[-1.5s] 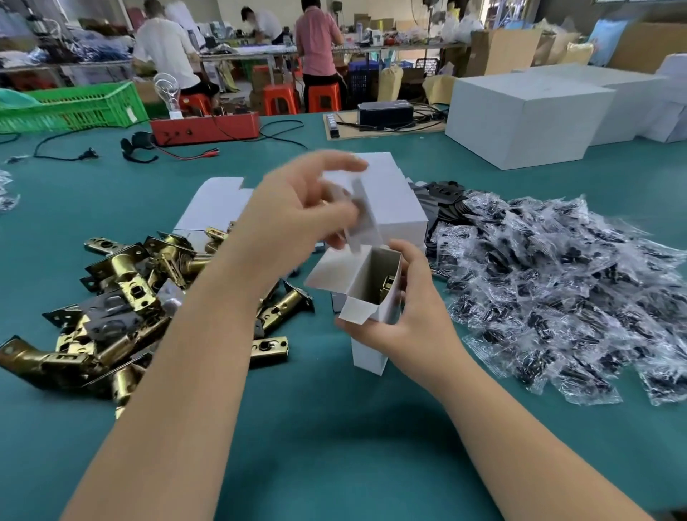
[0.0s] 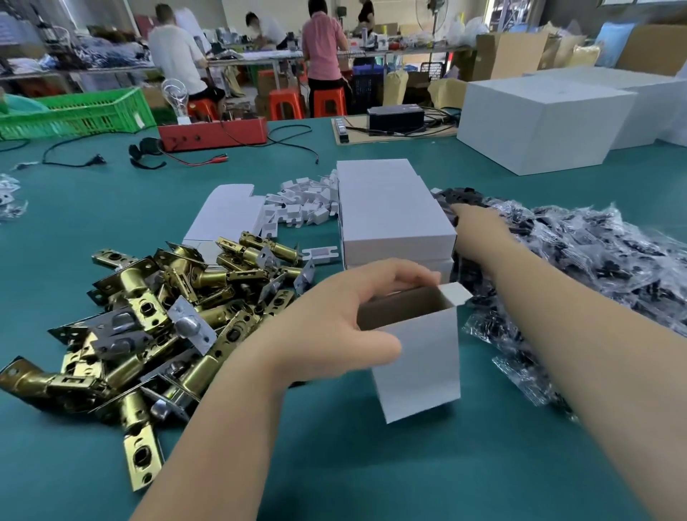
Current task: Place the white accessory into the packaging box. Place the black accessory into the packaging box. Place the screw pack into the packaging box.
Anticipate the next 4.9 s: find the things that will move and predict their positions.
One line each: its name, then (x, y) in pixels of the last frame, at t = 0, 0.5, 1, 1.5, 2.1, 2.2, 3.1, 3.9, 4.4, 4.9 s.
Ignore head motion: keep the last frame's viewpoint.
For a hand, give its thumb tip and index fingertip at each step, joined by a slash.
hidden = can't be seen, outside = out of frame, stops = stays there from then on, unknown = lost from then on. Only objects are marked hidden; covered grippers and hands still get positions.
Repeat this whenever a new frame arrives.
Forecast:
small white packaging box: (416, 352) (410, 346) (395, 362) (391, 360) (395, 371) (395, 374) (389, 389) (387, 390) (387, 378) (389, 374)
black metal strike plate: hidden hidden (477, 161) (400, 282) hidden hidden hidden hidden hidden hidden
left hand: (388, 342)/(448, 292) (399, 316)/(400, 321) (397, 313)/(403, 304) (389, 315)/(381, 290) (397, 328)/(374, 326) (389, 337)/(376, 335) (390, 349)/(398, 325) (364, 323)/(366, 300) (353, 293)/(383, 263) (369, 311)/(375, 295)
right hand: (450, 226)/(455, 216) (448, 229)/(451, 235) (505, 156)/(508, 141) (416, 272)/(413, 264) (476, 282)/(468, 279) (462, 304)/(473, 281) (462, 263)/(457, 263) (401, 335)/(371, 346) (428, 324)/(423, 327) (425, 326)/(430, 236)

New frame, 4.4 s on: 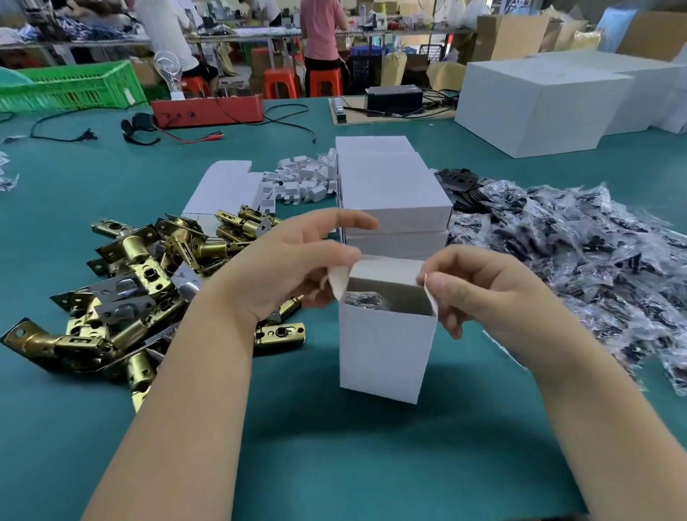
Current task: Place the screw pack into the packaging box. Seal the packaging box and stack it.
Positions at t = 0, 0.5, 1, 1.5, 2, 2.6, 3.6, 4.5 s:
small white packaging box: (384, 335) (386, 332) (387, 333) (393, 325) (391, 322) (393, 332) (395, 341) (390, 344)
left hand: (353, 257)/(383, 229) (369, 272)/(374, 262) (386, 280)/(411, 267) (387, 276)/(409, 248) (370, 270)/(390, 242) (371, 279)/(386, 265) (409, 308)/(417, 285) (401, 311)/(403, 294)
right hand: (424, 284)/(419, 287) (421, 287)/(428, 201) (428, 296)/(393, 286) (407, 277)/(400, 252) (411, 256)/(404, 239) (410, 274)/(404, 256) (402, 303)/(404, 285) (400, 315)/(406, 285)

